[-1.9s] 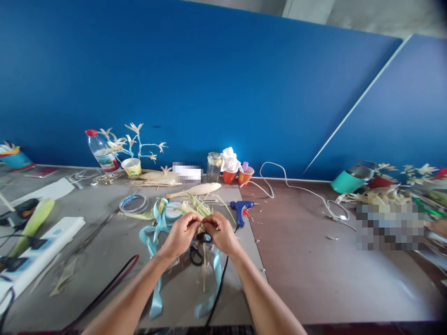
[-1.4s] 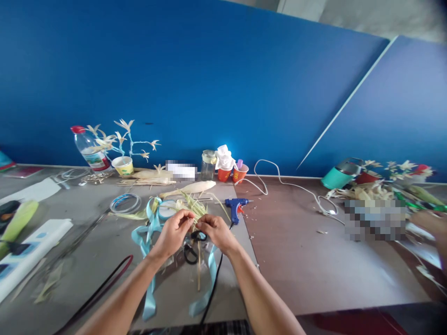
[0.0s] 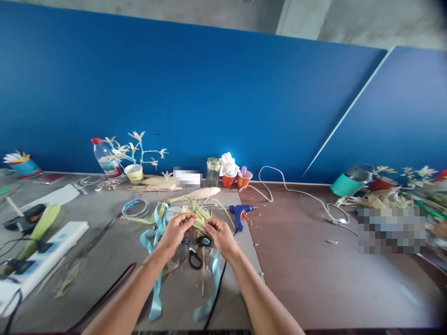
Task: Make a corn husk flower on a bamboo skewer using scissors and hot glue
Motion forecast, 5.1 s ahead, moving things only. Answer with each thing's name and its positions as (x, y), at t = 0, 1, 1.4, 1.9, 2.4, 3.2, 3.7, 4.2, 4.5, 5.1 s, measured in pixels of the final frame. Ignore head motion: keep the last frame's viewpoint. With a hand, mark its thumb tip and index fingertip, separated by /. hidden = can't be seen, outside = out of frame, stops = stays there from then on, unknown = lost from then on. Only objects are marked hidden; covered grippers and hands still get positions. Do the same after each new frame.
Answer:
small corn husk piece: (200, 221) (207, 222) (207, 222) (216, 213) (223, 211) (203, 218) (208, 219) stops
left hand: (195, 219)/(197, 219) (122, 215)/(121, 217) (117, 207)/(117, 205) (200, 231)/(202, 232) (217, 248)/(217, 252) (200, 216)/(200, 213) (209, 223)/(206, 219) (209, 224)/(208, 217) (210, 225)/(209, 219) (210, 226)/(209, 226)
right hand: (203, 225)/(205, 231) (205, 223)/(207, 228) (204, 224)/(207, 228) (220, 212)/(219, 216) (223, 210)/(223, 216) (204, 221)/(207, 225) (209, 219)/(210, 223) (208, 220)/(208, 224) (207, 220)/(209, 225) (210, 218)/(212, 220)

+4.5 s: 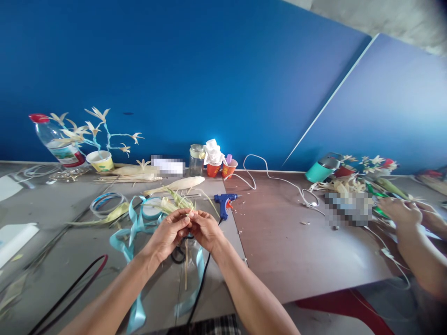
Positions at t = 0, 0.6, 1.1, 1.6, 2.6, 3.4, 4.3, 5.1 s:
pale green corn husk bundle: (178, 202) (178, 202) (178, 202) (178, 202) (174, 207) (195, 160) (197, 184) (197, 184)
dried tan corn husk leaf: hidden hidden hidden hidden hidden (184, 214) (185, 219) (178, 207)
light blue ribbon with spool: (139, 220) (139, 220) (139, 220) (139, 220) (139, 220) (139, 209) stops
left hand: (192, 219)/(191, 212) (193, 219)/(191, 219) (182, 216)/(180, 215) (163, 217)/(164, 219) (157, 215)/(158, 215) (161, 220)/(162, 220) (164, 219)/(165, 216) (165, 214)/(167, 215)
right hand: (190, 214)/(191, 218) (193, 211)/(195, 213) (189, 214)/(190, 217) (178, 230)/(174, 235) (183, 219)/(184, 205) (205, 172)/(201, 167) (187, 208)/(181, 212) (188, 213)/(191, 204)

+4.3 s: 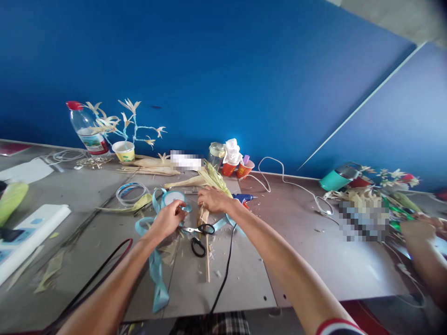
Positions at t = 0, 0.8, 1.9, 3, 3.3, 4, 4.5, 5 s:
black-handled scissors: (199, 237) (199, 237) (199, 237) (200, 240) (200, 236) (213, 215) (202, 212) (193, 210)
dried tan corn husk leaf: (204, 214) (205, 201) hidden (185, 193) (185, 193) (186, 195) (185, 194) (176, 183)
right hand: (205, 203)/(199, 206) (213, 209)/(215, 200) (211, 205)/(205, 205) (211, 234)/(206, 229) (213, 230)/(208, 227) (223, 212)/(215, 204) (211, 212)/(209, 200) (199, 219)/(195, 209)

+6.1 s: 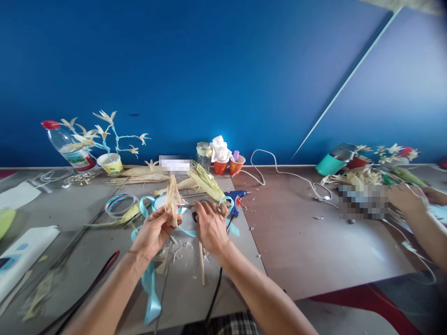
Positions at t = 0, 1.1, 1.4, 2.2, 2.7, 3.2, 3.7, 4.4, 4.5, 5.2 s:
black-handled scissors: (194, 211) (195, 224) (193, 223) (195, 223) (191, 228) (187, 232) stops
dried tan corn husk leaf: (172, 199) (179, 200) (179, 199) (179, 196) (178, 203) (171, 209) (173, 210) (176, 212) stops
left hand: (174, 209)/(174, 206) (175, 209)/(174, 210) (173, 210)/(174, 207) (168, 207)/(168, 209) (161, 204)/(154, 200) (155, 201)/(157, 201) (155, 202)/(157, 201) (159, 202)/(161, 201) stops
right hand: (201, 216)/(193, 205) (186, 227)/(183, 221) (187, 226)/(184, 221) (186, 228)/(185, 220) (185, 234)/(184, 228) (182, 241)/(181, 237) stops

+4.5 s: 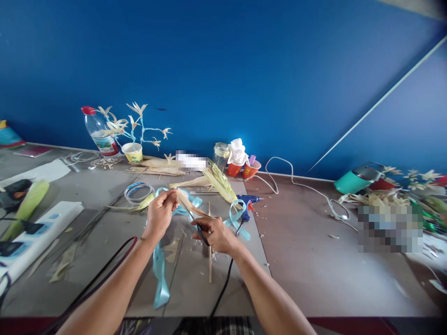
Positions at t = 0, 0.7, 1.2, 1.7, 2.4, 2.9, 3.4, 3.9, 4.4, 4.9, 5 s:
black-handled scissors: (198, 228) (198, 227) (198, 225) (200, 226) (207, 225) (206, 226) (207, 226) (207, 226) (207, 225) (220, 204) (218, 208)
dried tan corn husk leaf: (191, 206) (192, 207) (195, 206) (198, 208) (205, 201) stops
right hand: (194, 234)/(193, 232) (193, 235)/(192, 231) (193, 234)/(192, 230) (195, 234)/(194, 229) (200, 226)/(198, 222) (199, 229)/(196, 224) (197, 230)/(196, 224) (197, 230)/(196, 224) (197, 228)/(198, 224) (220, 215)/(224, 198) (220, 218)/(224, 198)

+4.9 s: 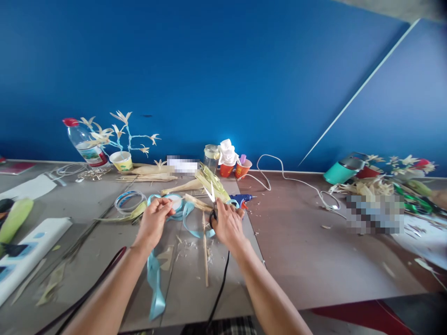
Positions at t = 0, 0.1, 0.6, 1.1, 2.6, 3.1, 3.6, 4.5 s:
black-handled scissors: (213, 207) (212, 210) (206, 214) (208, 223) hidden hidden (219, 214) (219, 214)
thin corn husk strip: (166, 202) (167, 204) (176, 206) (183, 206) (205, 212) (195, 212) (187, 221) (196, 213)
left hand: (173, 203)/(169, 204) (174, 203)/(169, 204) (177, 205)/(172, 205) (180, 207)/(176, 206) (174, 231)/(174, 235) (179, 221)/(180, 222) (181, 218)/(183, 218) (181, 216)/(179, 220)
right hand: (213, 217)/(217, 200) (213, 220)/(216, 200) (208, 215)/(205, 205) (210, 215)/(203, 212) (205, 212)/(203, 218) (199, 222)/(200, 226) (196, 233)/(194, 239) (200, 217)/(198, 224)

